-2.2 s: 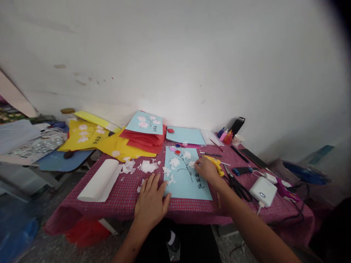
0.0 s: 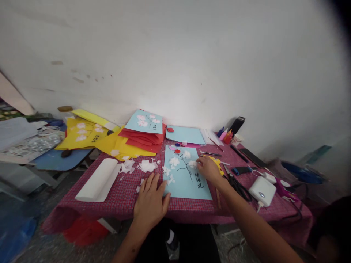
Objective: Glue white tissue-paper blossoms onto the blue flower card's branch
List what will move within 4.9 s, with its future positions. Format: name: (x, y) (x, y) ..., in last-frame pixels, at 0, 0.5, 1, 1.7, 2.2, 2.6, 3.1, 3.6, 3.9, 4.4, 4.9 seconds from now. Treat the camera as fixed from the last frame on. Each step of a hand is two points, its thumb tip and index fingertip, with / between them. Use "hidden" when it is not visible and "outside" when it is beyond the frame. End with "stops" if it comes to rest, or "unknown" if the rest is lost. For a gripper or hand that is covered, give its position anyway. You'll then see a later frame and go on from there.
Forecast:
small white tissue petal: hidden hidden hidden hidden hidden hidden (181, 193) (198, 177) (197, 175) (196, 159) (189, 153)
left hand: (167, 193)/(166, 182) (167, 193)/(167, 182) (167, 193)/(166, 182) (166, 193)/(166, 182) (167, 193)/(166, 182) (167, 193)/(166, 182) (182, 193)/(184, 190) (199, 178)/(199, 178) (200, 176)/(198, 178) (196, 158)/(194, 161) (189, 152)/(187, 154)
right hand: (199, 163)/(197, 163) (196, 163)/(196, 165) (198, 163)/(197, 165) (197, 164)/(197, 167) (197, 164)/(197, 166) (198, 163)/(197, 165) (204, 169)/(203, 174) (202, 183)/(199, 179) (201, 185)/(198, 180) (218, 166)/(218, 168) (219, 165)/(220, 165)

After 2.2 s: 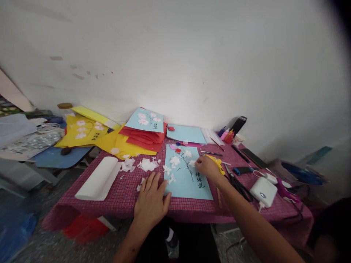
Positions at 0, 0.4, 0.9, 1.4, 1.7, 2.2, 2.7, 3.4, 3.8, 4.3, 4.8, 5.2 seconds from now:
yellow hot glue gun: (217, 161) (217, 161) (217, 161) (217, 161) (217, 161) (215, 159) (223, 157) (214, 164) (211, 163) (210, 163) (211, 163) (220, 159)
small white tissue petal: hidden hidden (182, 193) (200, 177) (198, 175) (197, 158) (190, 153) (192, 157) stops
left hand: (167, 192)/(167, 181) (167, 192)/(167, 181) (183, 193)/(186, 189) (201, 178)/(201, 178) (202, 176)/(199, 178) (198, 157)/(196, 160) (190, 151)/(189, 153) (192, 156)/(190, 158) stops
right hand: (198, 163)/(197, 165) (199, 163)/(198, 165) (205, 169)/(204, 174) (204, 183)/(200, 179) (202, 185)/(199, 180) (219, 166)/(219, 167) (221, 165)/(221, 165) (211, 168)/(217, 172) (211, 168)/(216, 172) (210, 169)/(216, 172) (212, 167)/(217, 172) (216, 164)/(214, 164)

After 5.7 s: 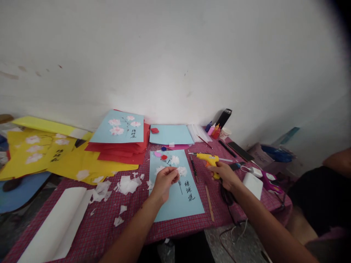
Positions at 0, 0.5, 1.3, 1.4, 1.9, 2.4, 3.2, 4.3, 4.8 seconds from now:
small white tissue petal: (180, 170) (181, 170) (182, 171) (182, 170) (182, 170) (185, 171) (187, 176) (183, 172) (181, 172)
left hand: (179, 170)/(178, 172) (180, 170)/(178, 172) (182, 172)/(180, 172) (182, 172)/(181, 173) (182, 173)/(182, 170) (185, 179)/(188, 170) (188, 178)/(186, 178) (180, 173)/(178, 170) (177, 172)/(177, 170)
right hand: (206, 167)/(210, 167) (204, 167)/(206, 169) (184, 174)/(185, 169) (183, 174)/(184, 169) (182, 171)/(182, 174) (186, 170)/(186, 173) (185, 179)/(187, 182) (190, 173)/(189, 175) (188, 171)/(186, 173)

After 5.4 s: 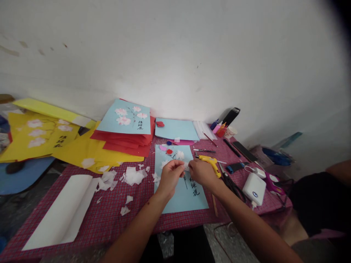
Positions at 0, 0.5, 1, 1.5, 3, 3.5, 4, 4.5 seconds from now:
left hand: (185, 166)/(184, 165) (185, 166)/(184, 165) (184, 165)/(183, 164) (178, 163)/(177, 159) (167, 196)/(169, 193) (169, 198)/(171, 192) (158, 195)/(159, 194) (158, 194)/(161, 187)
right hand: (191, 166)/(191, 169) (190, 168)/(190, 169) (207, 179)/(204, 180) (203, 185)/(200, 186) (191, 209)/(188, 207) stops

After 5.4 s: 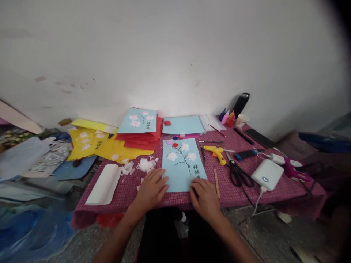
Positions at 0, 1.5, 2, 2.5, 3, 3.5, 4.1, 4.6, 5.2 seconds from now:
yellow hot glue gun: (216, 152) (216, 152) (216, 152) (216, 152) (216, 152) (216, 152) (222, 144) (205, 156) (188, 164)
left hand: (166, 186)/(168, 180) (142, 168)/(147, 165) (147, 166)/(150, 163) (144, 165)/(146, 166) (140, 160)/(141, 159) (155, 184)/(157, 175) (157, 184)/(158, 176) (175, 201)/(177, 191) (175, 201)/(177, 193)
right hand: (192, 189)/(190, 188) (194, 188)/(192, 187) (193, 188)/(192, 187) (193, 187)/(192, 186) (194, 187)/(192, 187) (216, 161)/(215, 161) (220, 152)/(222, 153) (198, 166)/(199, 166) (190, 172)/(191, 172)

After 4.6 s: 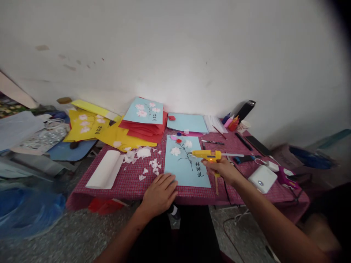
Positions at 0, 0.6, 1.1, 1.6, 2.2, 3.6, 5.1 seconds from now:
yellow hot glue gun: (210, 155) (191, 160) (190, 160) (190, 159) (199, 150) (215, 151) (215, 151)
right hand: (203, 163)/(203, 164) (193, 168)/(194, 168) (192, 166)/(193, 166) (192, 165)/(195, 165) (202, 160)/(201, 157) (205, 169)/(205, 169) (205, 178)/(206, 178)

